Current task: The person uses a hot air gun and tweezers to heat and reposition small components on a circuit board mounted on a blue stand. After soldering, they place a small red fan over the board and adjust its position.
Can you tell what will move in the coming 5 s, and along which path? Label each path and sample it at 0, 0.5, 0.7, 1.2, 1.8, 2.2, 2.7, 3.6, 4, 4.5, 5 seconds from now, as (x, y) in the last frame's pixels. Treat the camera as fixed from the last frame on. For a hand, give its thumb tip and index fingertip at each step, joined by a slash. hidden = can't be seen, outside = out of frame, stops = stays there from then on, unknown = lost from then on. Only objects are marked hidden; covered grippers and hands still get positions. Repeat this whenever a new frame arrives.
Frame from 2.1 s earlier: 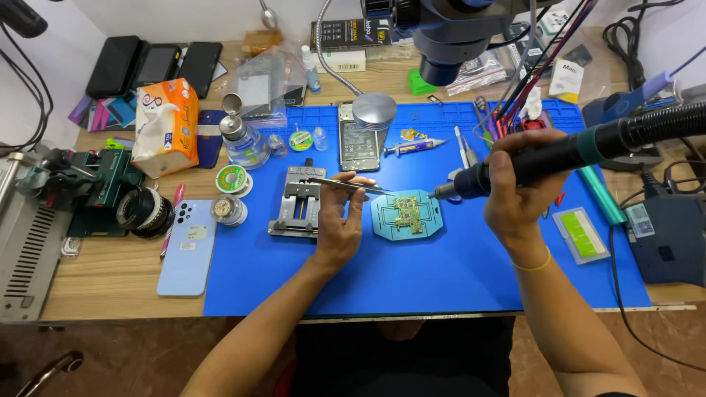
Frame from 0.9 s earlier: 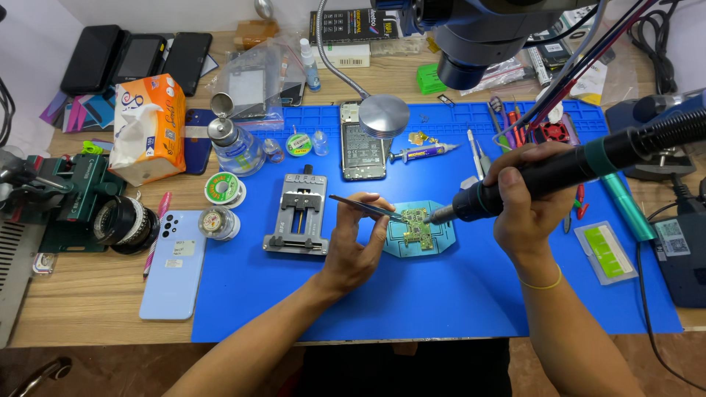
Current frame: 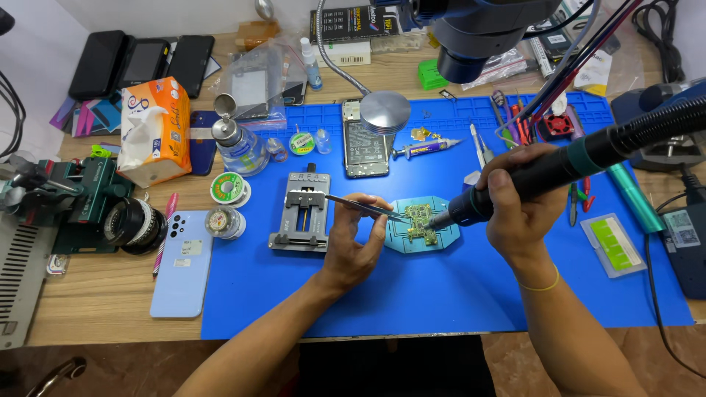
black hot air gun: (541, 175) (533, 146) (529, 166) (531, 172) (532, 168) (531, 170) (530, 173) (522, 176) (530, 171) (536, 167) (537, 168)
left hand: (385, 217)/(375, 201) (383, 222)/(373, 203) (383, 221)/(375, 203) (391, 215)/(386, 196) (388, 220)/(376, 202) (386, 225)/(372, 209) (386, 223)/(370, 205) (388, 221)/(379, 196) (383, 221)/(374, 205) (363, 213)/(366, 202) (365, 204)/(374, 194)
right hand: (495, 170)/(513, 163) (490, 143)/(510, 129) (490, 160)/(511, 149) (489, 166)/(509, 154) (489, 164)/(507, 152) (490, 165)/(508, 155) (490, 166)/(510, 157) (478, 170)/(496, 164) (487, 164)/(504, 158) (498, 158)/(517, 150) (494, 160)/(513, 153)

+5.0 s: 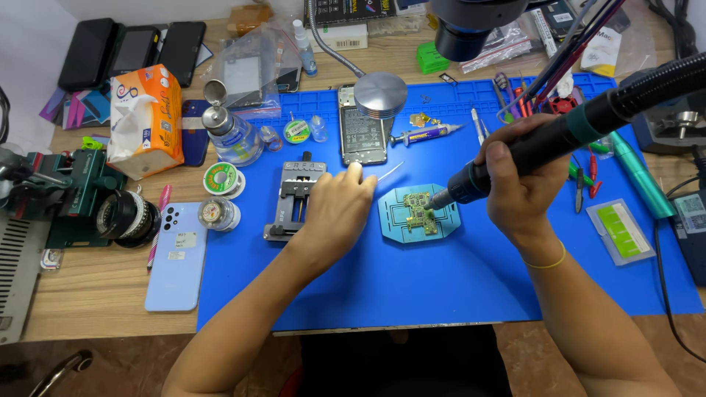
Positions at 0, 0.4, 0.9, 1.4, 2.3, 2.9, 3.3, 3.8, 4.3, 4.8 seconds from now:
black hot air gun: (538, 149) (543, 151) (554, 148) (544, 147) (541, 146) stops
flux syringe with purple label: (426, 133) (428, 133) (382, 165) (339, 156) (391, 183) (389, 185) stops
left hand: (361, 192)/(370, 182) (414, 146)/(416, 125) (371, 171)/(378, 151) (299, 127)/(359, 136) (368, 150)/(380, 192) (368, 151)/(383, 193) (368, 152)/(383, 193) (367, 152)/(381, 193) stops
right hand: (493, 142)/(513, 134) (499, 145)/(518, 136) (512, 143)/(532, 133) (502, 144)/(521, 134) (498, 143)/(516, 132) stops

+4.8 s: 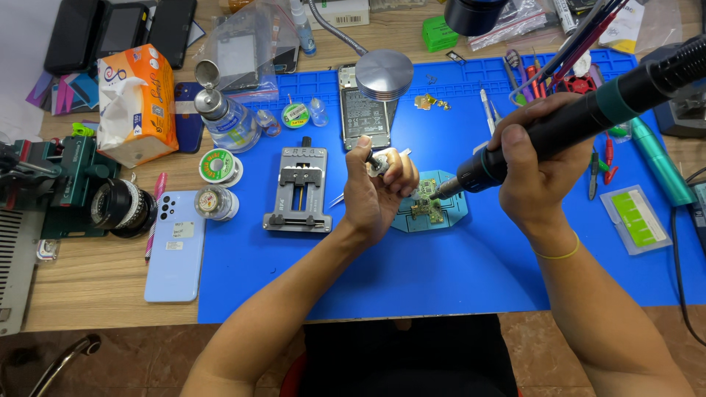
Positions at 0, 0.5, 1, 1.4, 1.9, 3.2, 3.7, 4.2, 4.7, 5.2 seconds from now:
black hot air gun: (558, 129) (558, 130) (555, 130) (549, 136) (553, 138) (554, 140) (550, 138) (552, 136) (549, 139) (546, 138)
metal tweezers: (370, 179) (370, 179) (370, 179) (370, 179) (370, 179) (372, 179) (348, 180) (361, 145) (363, 167) (362, 183)
flux syringe with purple label: (390, 175) (393, 176) (392, 176) (353, 163) (374, 191) (415, 144) stops
left hand: (367, 141)/(383, 183) (371, 140)/(388, 184) (370, 141)/(385, 185) (316, 129)/(345, 176) (387, 189)/(384, 180) (380, 180)/(368, 171) (341, 191)/(342, 192) (374, 169)/(354, 147) (380, 179)/(374, 162) (381, 192)/(359, 152)
right hand: (511, 126)/(535, 114) (511, 127)/(535, 115) (510, 126)/(532, 115) (503, 132)/(525, 121) (505, 135)/(529, 123) (505, 135)/(529, 122) (502, 134)/(526, 124) (505, 133)/(529, 122) (501, 134)/(524, 122) (498, 134)/(519, 123)

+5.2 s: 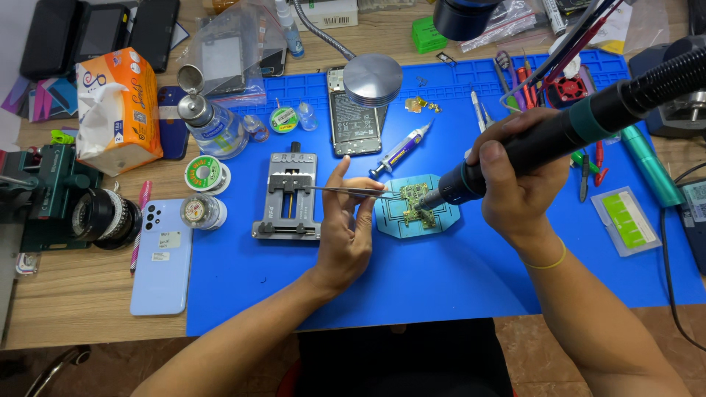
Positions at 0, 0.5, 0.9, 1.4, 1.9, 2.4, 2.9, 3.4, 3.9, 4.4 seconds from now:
black hot air gun: (537, 147) (536, 147) (536, 148) (531, 147) (539, 146) (553, 143) (542, 146) stops
metal tweezers: (352, 192) (355, 196) (357, 197) (356, 199) (336, 255) (381, 220) (384, 220) (377, 226) (383, 230) (385, 227)
left hand: (372, 200)/(349, 159) (377, 208)/(360, 170) (381, 209)/(370, 184) (380, 208)/(371, 193) (348, 238)/(355, 233) (414, 242)/(372, 222) (411, 259)/(378, 224) (404, 249)/(376, 224) (432, 261)/(377, 236) (412, 254)/(384, 235)
right hand: (490, 143)/(510, 131) (487, 141)/(506, 133) (487, 140)/(505, 131) (485, 140)/(502, 132) (492, 144)/(512, 131) (504, 136)/(528, 124) (493, 142)/(516, 129) (497, 142)/(517, 128) (500, 139)/(523, 128) (497, 137)/(514, 128)

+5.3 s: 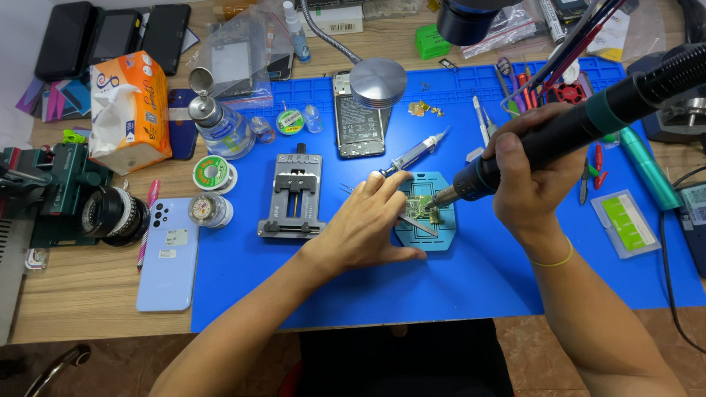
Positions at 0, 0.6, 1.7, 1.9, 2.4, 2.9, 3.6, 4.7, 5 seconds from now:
black hot air gun: (550, 138) (543, 144) (543, 144) (550, 141) (566, 136) (547, 141) stops
metal tweezers: (394, 212) (390, 213) (368, 236) stops
flux syringe with purple label: (415, 153) (415, 153) (414, 163) (416, 163) (370, 151) (353, 160) (373, 173) (389, 181) (387, 181)
left hand: (421, 261)/(392, 214) (419, 272)/(382, 219) (393, 182)/(385, 168) (390, 177)/(387, 166) (357, 144)/(359, 123) (327, 126)/(352, 114) (345, 133)/(362, 183) (367, 143)/(381, 188) (366, 142)/(380, 189)

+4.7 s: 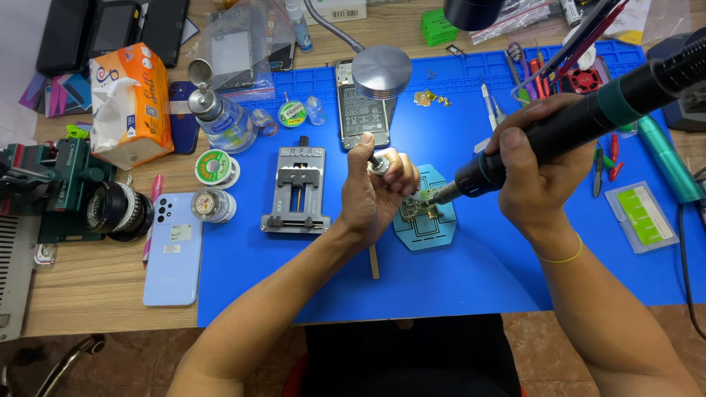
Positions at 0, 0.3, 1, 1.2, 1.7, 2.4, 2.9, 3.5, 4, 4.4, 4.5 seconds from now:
black hot air gun: (558, 131) (557, 132) (554, 132) (553, 132) (551, 138) (549, 139) (553, 147) (554, 143) stops
metal tweezers: (371, 236) (371, 236) (371, 236) (371, 236) (371, 236) (371, 236) (371, 236) (350, 216) (313, 200) (337, 192) (345, 180)
flux syringe with purple label: (390, 176) (389, 176) (379, 170) (378, 170) (334, 150) (408, 144) stops
left hand: (369, 135)/(384, 182) (368, 134)/(383, 183) (356, 133)/(373, 179) (356, 131)/(374, 180) (335, 135)/(343, 131) (404, 150)/(400, 155) (376, 192)/(351, 209) (369, 196)/(338, 182) (326, 201)/(343, 185) (361, 195)/(367, 186) (370, 184)/(371, 172)
right hand: (510, 129)/(533, 115) (510, 130)/(534, 115) (506, 131)/(531, 117) (505, 130)/(529, 118) (505, 135)/(527, 125) (502, 137)/(526, 124) (502, 143)/(527, 129) (503, 140)/(529, 128) (506, 135)/(527, 123) (504, 133)/(525, 121) (501, 135)/(520, 125)

